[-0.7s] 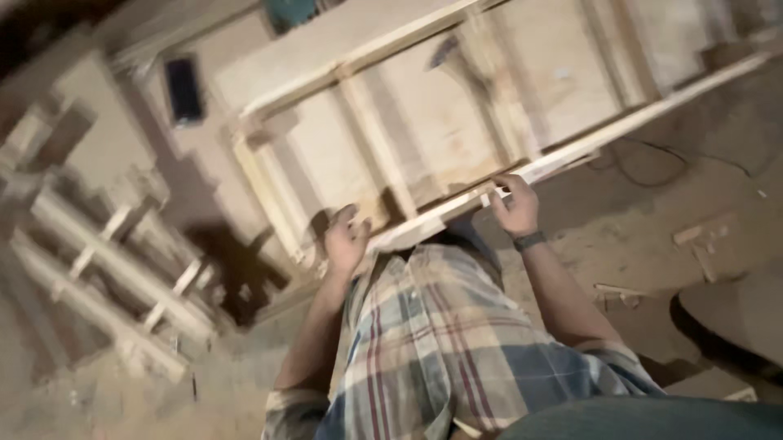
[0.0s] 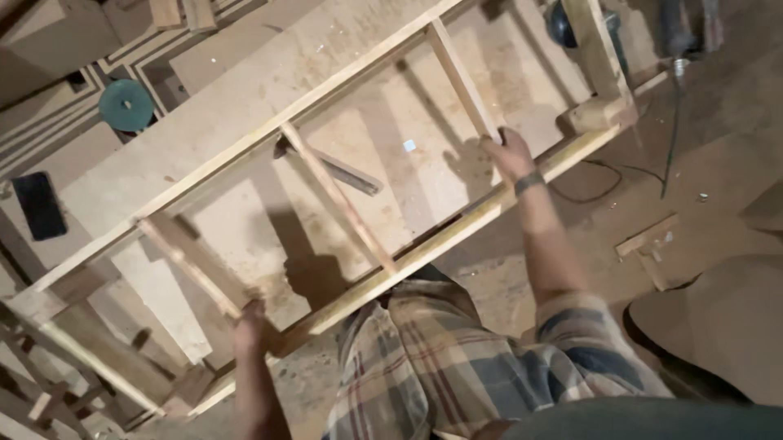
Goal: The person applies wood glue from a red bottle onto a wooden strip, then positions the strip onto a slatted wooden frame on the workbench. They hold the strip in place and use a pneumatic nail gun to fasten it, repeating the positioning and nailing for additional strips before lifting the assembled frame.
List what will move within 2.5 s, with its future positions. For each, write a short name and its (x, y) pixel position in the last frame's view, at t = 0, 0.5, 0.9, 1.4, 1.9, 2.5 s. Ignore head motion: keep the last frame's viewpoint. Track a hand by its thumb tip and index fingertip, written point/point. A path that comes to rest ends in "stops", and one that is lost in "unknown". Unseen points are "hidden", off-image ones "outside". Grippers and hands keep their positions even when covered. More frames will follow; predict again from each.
slatted wooden frame: (339, 198) (409, 269) (558, 276) outside outside outside
left hand: (254, 298)/(249, 291) (267, 312)/(257, 303) (403, 249)/(388, 231) (752, 175)/(743, 168) outside outside
right hand: (480, 141)/(485, 136) (612, 258)/(607, 239) (726, 353)/(715, 325) outside outside outside

